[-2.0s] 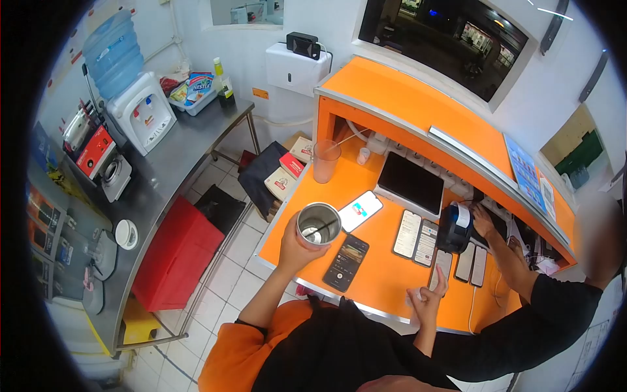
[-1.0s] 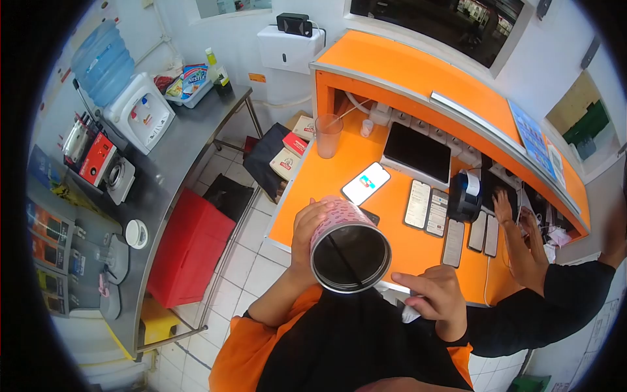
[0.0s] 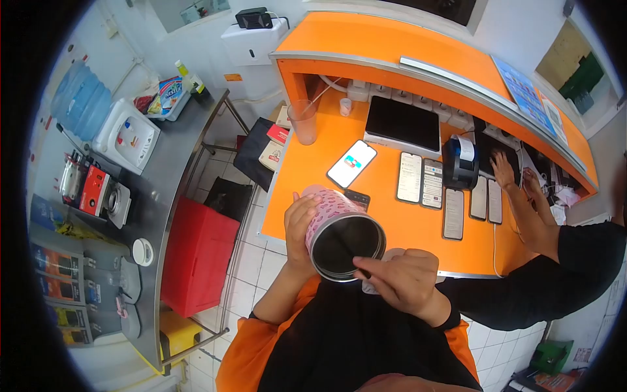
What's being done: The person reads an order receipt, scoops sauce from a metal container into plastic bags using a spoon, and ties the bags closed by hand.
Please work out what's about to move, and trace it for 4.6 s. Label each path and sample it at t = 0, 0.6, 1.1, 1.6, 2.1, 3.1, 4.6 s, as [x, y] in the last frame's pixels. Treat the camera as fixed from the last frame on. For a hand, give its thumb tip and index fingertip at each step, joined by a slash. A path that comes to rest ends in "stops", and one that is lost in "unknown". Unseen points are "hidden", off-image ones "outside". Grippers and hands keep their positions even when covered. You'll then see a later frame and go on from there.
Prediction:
pink heart-patterned steel tumbler: [339, 233] [346, 246] [343, 252] [345, 253] [347, 252] [346, 261] [337, 274]
black drinking straw: [353, 256] [352, 294] [349, 299] [350, 293] [357, 295] [355, 319] hidden
long white paper order receipt: [377, 275] [376, 289] hidden hidden hidden hidden [376, 256]
left hand: [345, 238]/[315, 211] [344, 242]/[316, 219] [334, 246]/[308, 219] [333, 248]/[308, 222] [342, 248]/[318, 223] [336, 263]/[313, 240] [327, 300]/[305, 282]
right hand: [361, 277]/[360, 263] [357, 336]/[358, 312] [361, 336]/[355, 325] [364, 342]/[364, 326] [374, 346]/[376, 329] [384, 355]/[371, 336] [377, 229]/[379, 213]

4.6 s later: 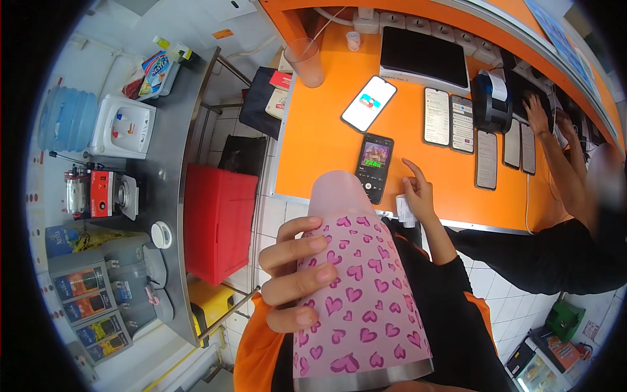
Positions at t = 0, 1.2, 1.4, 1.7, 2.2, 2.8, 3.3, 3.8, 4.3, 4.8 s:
pink heart-patterned steel tumbler: [357, 289] [354, 300] [353, 309] [349, 315] [336, 311] [319, 307] [327, 309] [305, 299] [315, 288] [312, 307]
long white paper order receipt: [405, 211] [403, 211] [404, 211] [403, 212] [400, 212] [400, 212] [401, 212] [528, 256] [521, 252] [488, 245]
left hand: [345, 320]/[311, 313] [347, 316]/[300, 329] [347, 331]/[298, 345] [347, 334]/[296, 350] [338, 330]/[287, 342] [322, 334]/[271, 342] [332, 333]/[278, 343] [313, 330]/[253, 344] [315, 322]/[258, 334] [317, 332]/[266, 346]
right hand: [404, 180]/[405, 161] [403, 180]/[401, 168] [403, 181]/[401, 169] [403, 181]/[401, 169] [401, 181]/[401, 166] [402, 181]/[400, 166] [402, 181]/[401, 166] [554, 252]/[569, 269] [535, 229]/[554, 222] [366, 195]/[366, 166]

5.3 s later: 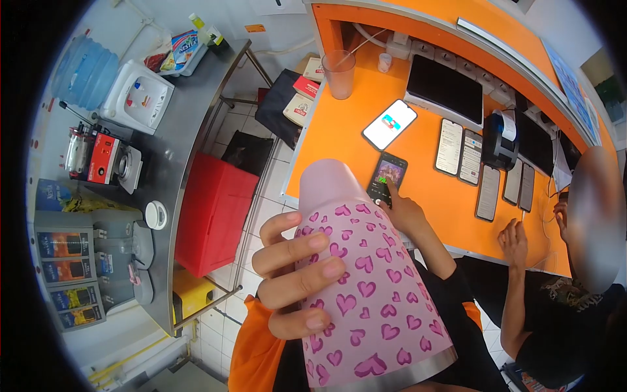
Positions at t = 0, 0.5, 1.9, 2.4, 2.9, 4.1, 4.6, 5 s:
pink heart-patterned steel tumbler: [363, 278] [363, 249] outside outside [124, 348] hidden hidden hidden
long white paper order receipt: [449, 258] [412, 245] hidden hidden hidden [281, 310] [301, 325] [326, 336]
left hand: [376, 306]/[321, 318] [367, 284]/[325, 285] outside outside [133, 354]/[117, 353] [142, 275]/[137, 280] [165, 253]/[156, 251] [188, 221]/[177, 212]
right hand: [382, 205]/[391, 178] [428, 218]/[431, 206] [371, 350]/[369, 349] [383, 329]/[380, 325] [333, 319]/[333, 319] [281, 297]/[286, 297] [306, 315]/[308, 317] [336, 318]/[337, 316]

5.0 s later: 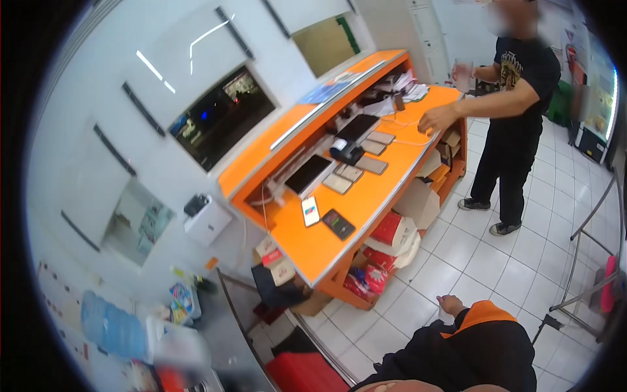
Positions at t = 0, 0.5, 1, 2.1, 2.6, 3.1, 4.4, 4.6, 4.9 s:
long white paper order receipt: [449, 308] [457, 258] [510, 236] [589, 179] [587, 135] hidden hidden hidden hidden
left hand: [282, 370]/[269, 373] [436, 247]/[420, 228] [503, 224]/[504, 228] [592, 172]/[594, 177] [580, 116]/[580, 119] unknown
right hand: [438, 298]/[442, 301] [458, 244]/[454, 244] [514, 231]/[515, 220] [587, 182]/[591, 185] [595, 148]/[593, 153] unknown

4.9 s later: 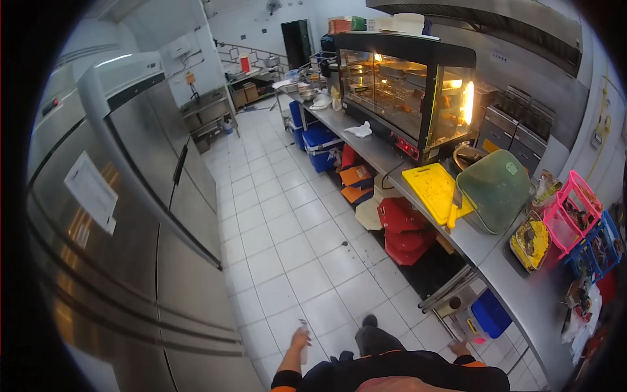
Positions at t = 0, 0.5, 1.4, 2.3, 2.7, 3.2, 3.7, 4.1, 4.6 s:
long white paper order receipt: [304, 328] hidden hidden hidden hidden hidden hidden [314, 123] [314, 114]
left hand: [309, 331]/[306, 328] [310, 263]/[309, 262] [327, 151]/[327, 152] [328, 145]/[327, 146] [334, 162]/[335, 163] [332, 160]/[333, 163] [317, 158]/[318, 159] [312, 123]/[317, 123] [305, 124]/[308, 126]
right hand: [449, 346]/[456, 342] [390, 251]/[392, 252] [374, 156]/[383, 151] [381, 159]/[386, 154] [381, 153]/[389, 153] [381, 151]/[391, 152] [363, 173]/[373, 172] [327, 131]/[331, 136] [324, 104]/[327, 100]

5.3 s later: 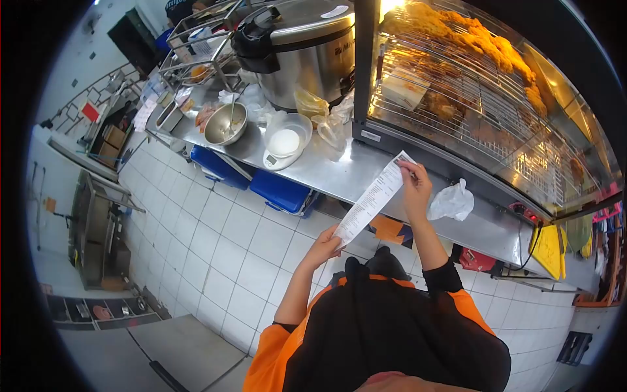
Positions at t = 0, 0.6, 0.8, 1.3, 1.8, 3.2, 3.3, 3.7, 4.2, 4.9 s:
long white paper order receipt: [373, 200] [389, 203] [386, 207] [385, 208] [380, 211] [288, 181] [285, 179] [258, 168] stops
left hand: [341, 240]/[348, 228] [344, 243]/[351, 239] [342, 246]/[349, 243] [349, 245]/[354, 242] [353, 249]/[354, 246] [248, 184]/[249, 190] [245, 181]/[245, 187] [238, 160]/[229, 157] [204, 225]/[206, 231] [167, 239]/[169, 238]
right hand: [403, 169]/[401, 163] [424, 184]/[425, 170] [419, 190]/[422, 176] [412, 183]/[415, 168] [410, 168]/[411, 155] [311, 159]/[318, 150] [308, 161]/[314, 151] [307, 161]/[312, 142] [226, 199]/[220, 193] [184, 100]/[183, 98]

